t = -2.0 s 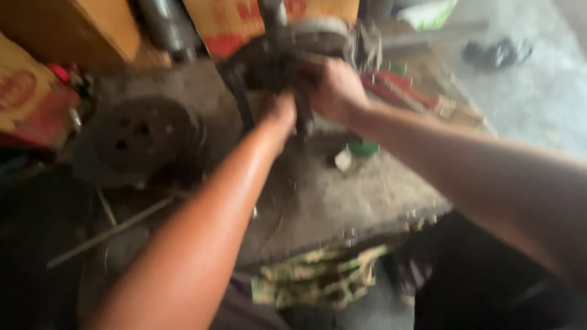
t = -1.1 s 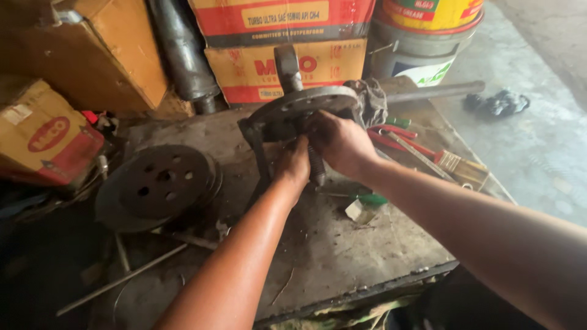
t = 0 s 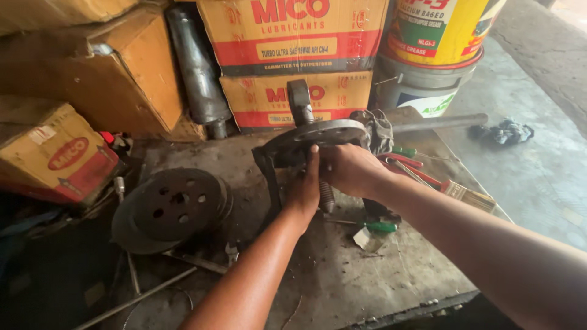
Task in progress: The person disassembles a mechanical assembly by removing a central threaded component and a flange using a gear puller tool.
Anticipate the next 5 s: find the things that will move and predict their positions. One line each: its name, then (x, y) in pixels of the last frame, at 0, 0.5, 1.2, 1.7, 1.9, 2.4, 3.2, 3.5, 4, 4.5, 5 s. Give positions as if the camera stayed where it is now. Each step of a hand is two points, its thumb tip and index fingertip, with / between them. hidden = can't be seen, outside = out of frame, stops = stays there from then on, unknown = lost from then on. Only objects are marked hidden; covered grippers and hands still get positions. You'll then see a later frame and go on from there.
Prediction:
left hand: (313, 150)/(317, 162) (312, 149)/(318, 159) (317, 156)/(322, 166) (316, 169)/(319, 174) (321, 172)/(315, 175) (322, 175)/(325, 185) (326, 171)/(329, 186) (336, 177)/(321, 169) (326, 177)/(328, 185) (334, 177)/(323, 183) (332, 175)/(317, 177)
right hand: (324, 177)/(323, 172) (318, 165)/(317, 157) (322, 170)/(321, 162) (325, 162)/(324, 160) (328, 161)/(321, 159) (330, 166)/(320, 160) (325, 164)/(321, 159) (324, 165)/(320, 158) stops

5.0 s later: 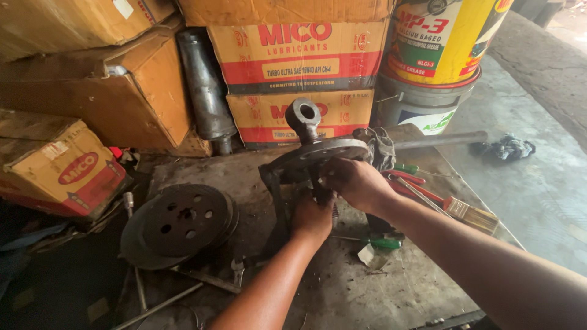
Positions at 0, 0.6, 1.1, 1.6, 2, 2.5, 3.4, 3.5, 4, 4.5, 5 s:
left hand: (336, 190)/(321, 192) (326, 191)/(328, 194) (342, 194)/(320, 192) (339, 190)/(316, 184) (338, 184)/(327, 177) (323, 167)/(315, 169) (320, 181)/(314, 180) (319, 181)/(312, 181) (321, 185)/(314, 185) (324, 186)/(317, 184) (321, 182)/(313, 181)
right hand: (325, 182)/(324, 176) (328, 179)/(326, 170) (330, 180)/(328, 170) (329, 176)/(331, 169) (336, 171)/(328, 170) (333, 172)/(325, 171) (312, 190)/(311, 198) (315, 183)/(310, 184) (313, 185)/(316, 182) (314, 180)/(317, 174) (311, 184)/(314, 197)

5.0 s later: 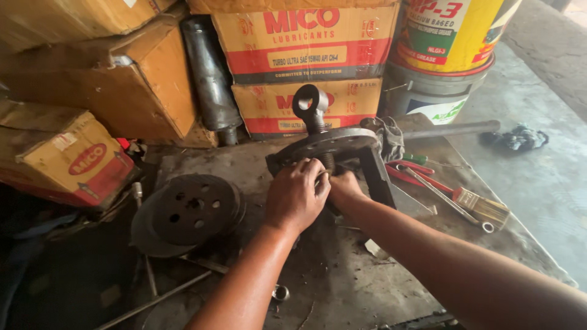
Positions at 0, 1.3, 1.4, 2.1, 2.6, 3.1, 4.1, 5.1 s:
gear puller with eye-headed threaded screw: (324, 154) (326, 154) (325, 152) (328, 149) (326, 154) (328, 152) (331, 140) (327, 151)
left hand: (327, 173)/(320, 173) (329, 176)/(320, 175) (328, 175)/(321, 174) (332, 173)/(323, 171) (330, 173)/(321, 174) (331, 174)/(323, 173) (334, 165)/(328, 163) (329, 171)/(321, 173)
right hand: (316, 176)/(319, 189) (319, 180)/(321, 186) (323, 176)/(339, 161) (323, 175)/(333, 162) (319, 174)/(323, 168) (320, 183)/(328, 171) (328, 173)/(327, 173) (334, 175)/(349, 156)

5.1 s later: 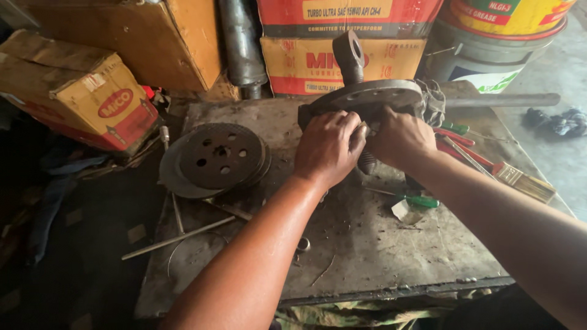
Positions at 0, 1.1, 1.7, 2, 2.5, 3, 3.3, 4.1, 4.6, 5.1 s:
right hand: (366, 137)/(383, 119) (354, 147)/(357, 147) (357, 153)/(374, 141) (357, 146)/(356, 135) (356, 147)/(358, 141) (365, 138)/(370, 124) (364, 140)/(362, 139) (359, 154)/(374, 131) (353, 139)/(354, 136) (348, 139)/(346, 143)

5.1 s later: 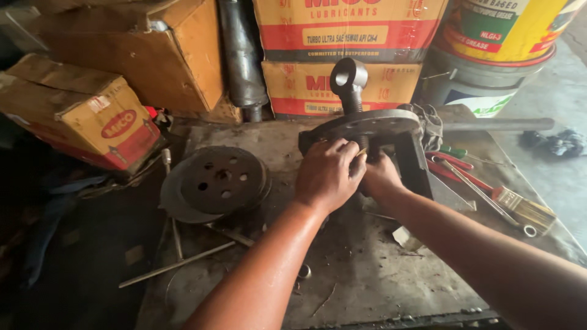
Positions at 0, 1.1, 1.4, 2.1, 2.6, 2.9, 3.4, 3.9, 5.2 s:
long-handled metal hammer: (480, 125) (480, 125) (480, 125) (480, 125) (480, 125) (480, 125) (480, 125) (473, 114) (525, 104)
left hand: (364, 156)/(355, 156) (366, 156)/(357, 155) (366, 156)/(358, 153) (367, 159)/(360, 155) (360, 153)/(354, 151) (353, 153)/(355, 152) (367, 147)/(352, 144) (371, 148)/(352, 150) (373, 137)/(360, 139)
right hand: (351, 160)/(349, 163) (350, 157)/(347, 161) (352, 160)/(349, 169) (349, 157)/(360, 151) (374, 147)/(364, 148) (375, 157)/(369, 138) (369, 187)/(373, 177) (437, 134)/(428, 154) (452, 105)/(455, 88)

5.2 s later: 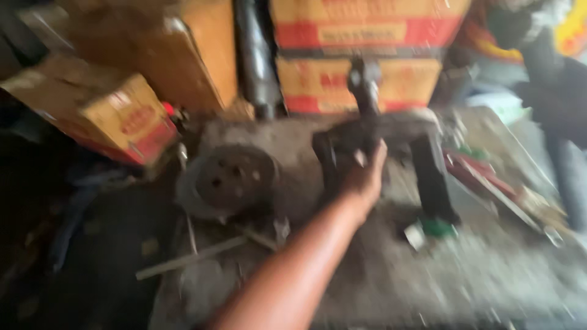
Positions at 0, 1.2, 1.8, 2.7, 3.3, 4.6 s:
gear puller with eye-headed threaded screw: (374, 142) (370, 142) (367, 143) (369, 143) (368, 145) (366, 154)
long-handled metal hammer: (552, 105) (512, 231) (516, 228) (472, 192) (469, 195) (460, 226)
left hand: (383, 141)/(370, 141) (382, 168)/(362, 170) (382, 167)/(364, 170) (344, 125)/(352, 137) (345, 124)/(349, 134) (302, 121)/(307, 142)
right hand: (469, 107)/(473, 87) (421, 257)/(408, 235) (418, 263)/(409, 239) (423, 142)/(431, 167) (425, 145)/(437, 170) (389, 198)/(399, 173)

